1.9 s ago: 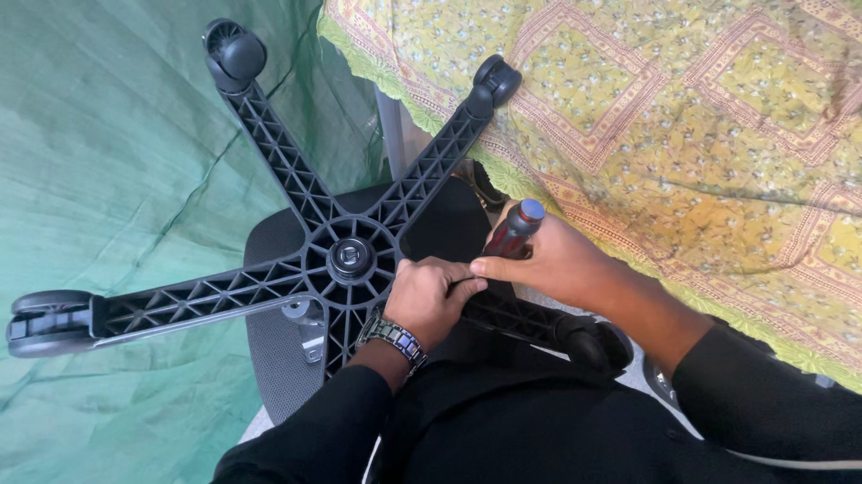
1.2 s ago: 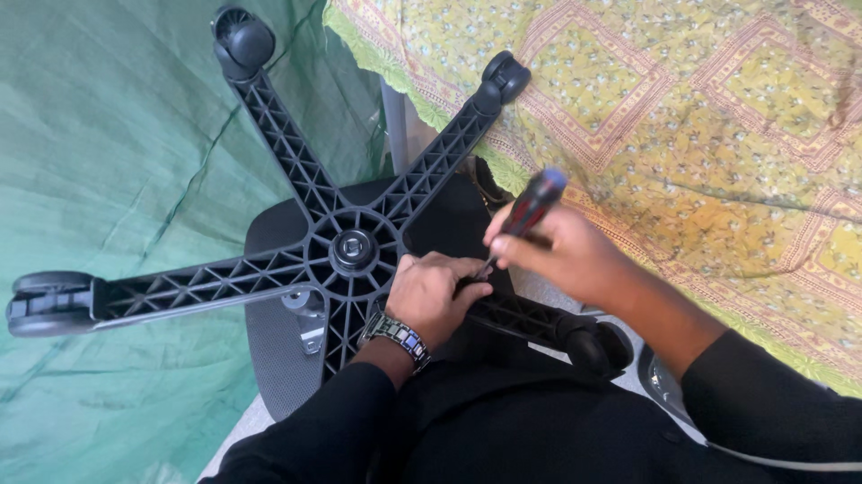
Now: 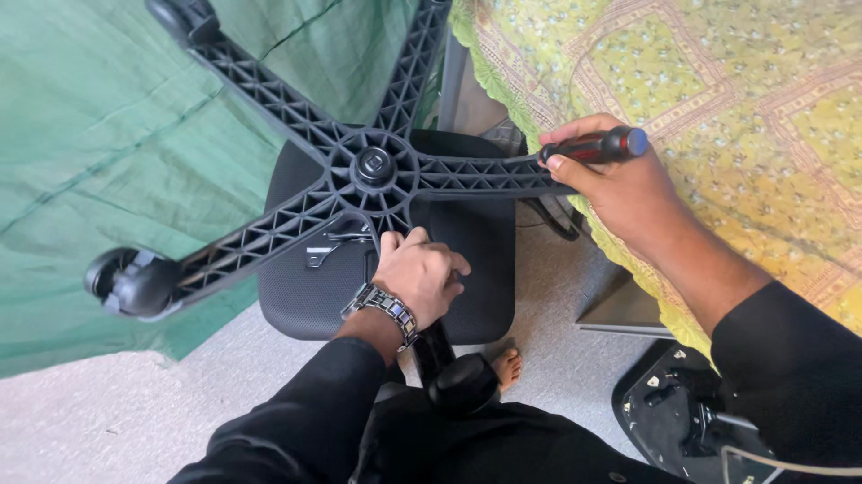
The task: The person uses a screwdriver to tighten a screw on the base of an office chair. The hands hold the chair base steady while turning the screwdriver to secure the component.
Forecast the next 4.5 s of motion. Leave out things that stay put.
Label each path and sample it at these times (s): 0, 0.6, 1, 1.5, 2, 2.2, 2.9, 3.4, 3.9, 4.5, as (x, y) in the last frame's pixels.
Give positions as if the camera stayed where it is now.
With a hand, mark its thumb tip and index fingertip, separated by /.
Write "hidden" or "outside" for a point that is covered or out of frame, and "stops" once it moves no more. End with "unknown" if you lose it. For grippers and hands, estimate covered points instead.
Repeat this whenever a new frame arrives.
red and black screwdriver: (587, 148) (563, 187) (559, 210) (552, 212) (532, 209) (530, 212) (538, 207) (537, 213) (546, 219) (538, 207)
black five-legged chair base with casters: (372, 168) (384, 164) (389, 166) (392, 176) stops
left hand: (455, 291)/(462, 277) (466, 274)/(471, 252) (501, 274)/(497, 254) (508, 261)/(501, 250) (508, 263)/(508, 257) (506, 269)/(494, 257) (509, 264)/(505, 262) (509, 275)/(507, 266) (504, 273)/(503, 266) (504, 271)/(496, 266)
right hand: (556, 163)/(557, 144) (536, 202)/(537, 188) (528, 232)/(528, 212) (527, 242)/(522, 213) (526, 234)/(519, 196) (505, 236)/(515, 212) (519, 234)/(516, 208) (504, 231)/(509, 215) (510, 245)/(516, 231) (516, 238)/(513, 215)

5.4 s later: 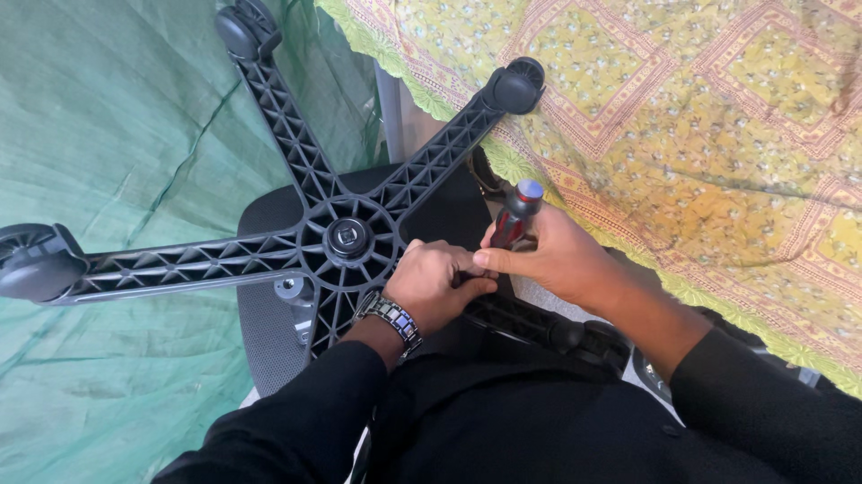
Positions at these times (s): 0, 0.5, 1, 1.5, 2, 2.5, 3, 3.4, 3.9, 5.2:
right hand: (480, 260)/(486, 243) (480, 261)/(489, 243) (487, 256)/(474, 228) (484, 263)/(468, 242) (484, 253)/(480, 236) (482, 261)/(490, 246) (492, 260)/(472, 233) (496, 259)/(477, 231) (485, 259)/(478, 235) (491, 258)/(477, 228)

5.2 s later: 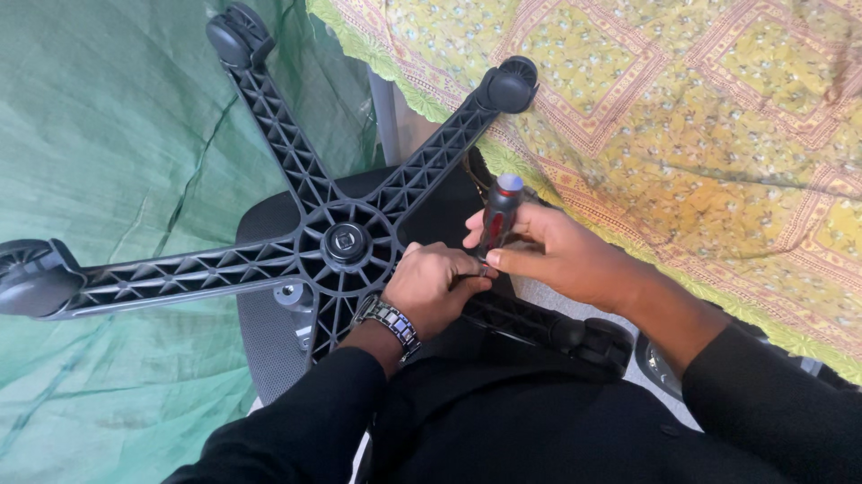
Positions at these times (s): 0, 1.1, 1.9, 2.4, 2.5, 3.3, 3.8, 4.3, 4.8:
red and black screwdriver: (497, 218) (504, 223) (501, 222) (505, 224) (510, 227) (507, 225) (513, 224) (513, 228) (504, 222)
right hand: (489, 261)/(474, 231) (478, 271)/(486, 242) (480, 269)/(478, 241) (478, 272)/(471, 248) (481, 275)/(481, 260) (483, 266)/(473, 252) (485, 271)/(502, 255) (485, 270)/(496, 253) (492, 267)/(478, 233)

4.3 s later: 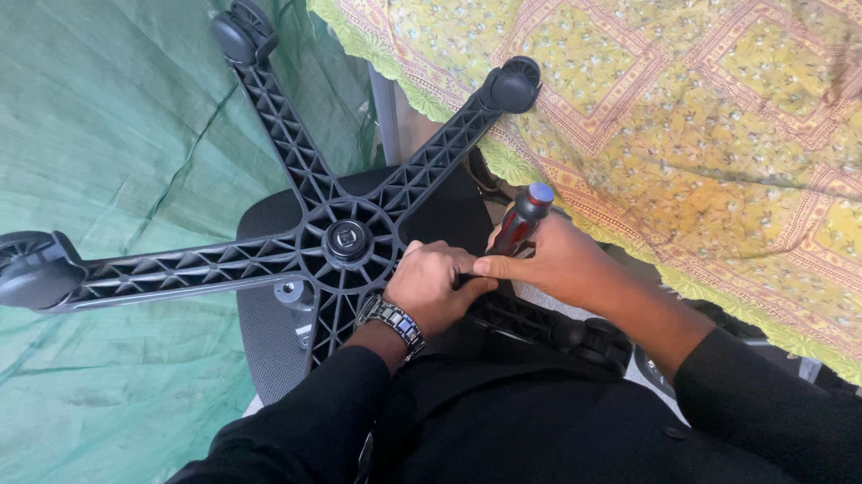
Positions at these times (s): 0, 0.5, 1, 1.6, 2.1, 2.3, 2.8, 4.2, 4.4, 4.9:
red and black screwdriver: (515, 229) (507, 223) (500, 218) (510, 224) (504, 225) (507, 225) (528, 173) (488, 185) (482, 184) (472, 197)
black five-legged chair base with casters: (346, 239) (346, 240) (345, 239) (346, 241) (345, 242) (345, 243) (358, 234) (380, 250) stops
left hand: (492, 287)/(486, 277) (494, 282)/(488, 275) (493, 277)/(485, 269) (494, 283)/(483, 274) (497, 280)/(482, 277) (497, 287)/(476, 288) (431, 258)/(442, 238) (425, 261)/(446, 232) (439, 261)/(445, 234) (450, 249)/(446, 234)
right hand: (486, 270)/(497, 253) (494, 267)/(480, 233) (498, 250)/(484, 221) (480, 257)/(489, 237) (492, 246)/(477, 214) (481, 244)/(503, 219) (514, 173)/(503, 164) (478, 185)/(470, 171) (470, 191)/(463, 180) (454, 216)/(444, 209)

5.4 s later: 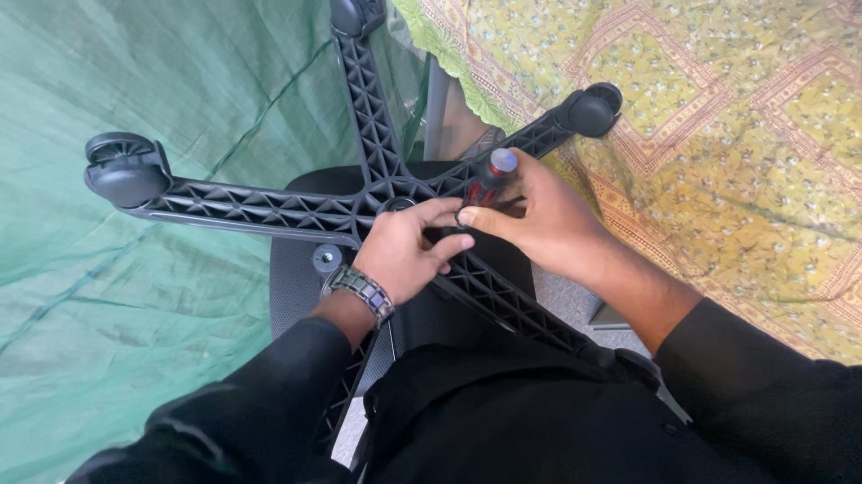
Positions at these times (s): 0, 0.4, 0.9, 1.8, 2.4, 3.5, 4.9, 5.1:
red and black screwdriver: (485, 188) (481, 187) (470, 182) (464, 183) (479, 183) stops
left hand: (469, 240)/(461, 207) (476, 234)/(471, 202) (468, 221)/(470, 200) (477, 228)/(475, 212) (481, 229)/(473, 212) (480, 228)/(478, 218) (478, 234)/(485, 213) (479, 236)/(481, 222)
right hand: (466, 217)/(479, 181) (466, 211)/(477, 188) (470, 211)/(467, 181) (454, 211)/(452, 189) (452, 206)/(466, 186) (475, 221)/(454, 189) (472, 213)/(458, 185) (452, 216)/(467, 194)

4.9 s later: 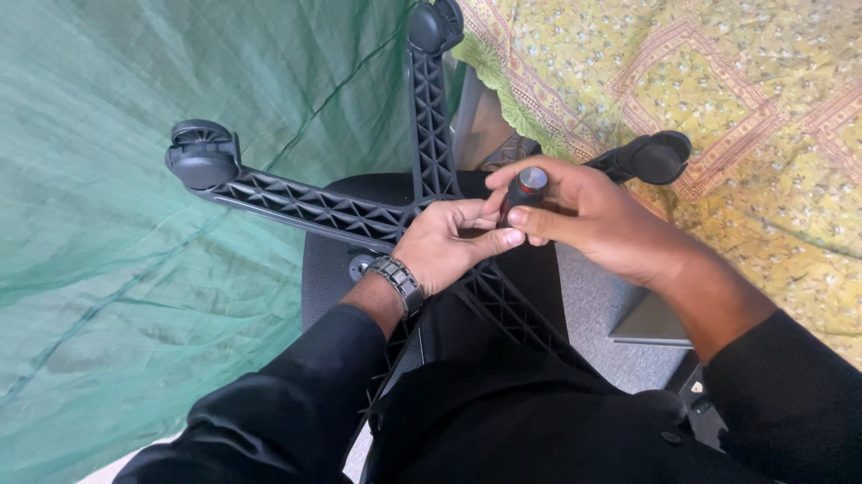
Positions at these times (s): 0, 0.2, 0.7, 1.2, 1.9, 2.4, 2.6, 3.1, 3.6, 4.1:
right hand: (513, 220)/(499, 192) (491, 222)/(506, 201) (491, 213)/(510, 184) (483, 214)/(503, 195) (511, 217)/(496, 194) (500, 222)/(489, 202) (488, 218)/(507, 195) (480, 227)/(517, 209) (481, 225)/(513, 202) (483, 209)/(513, 197)

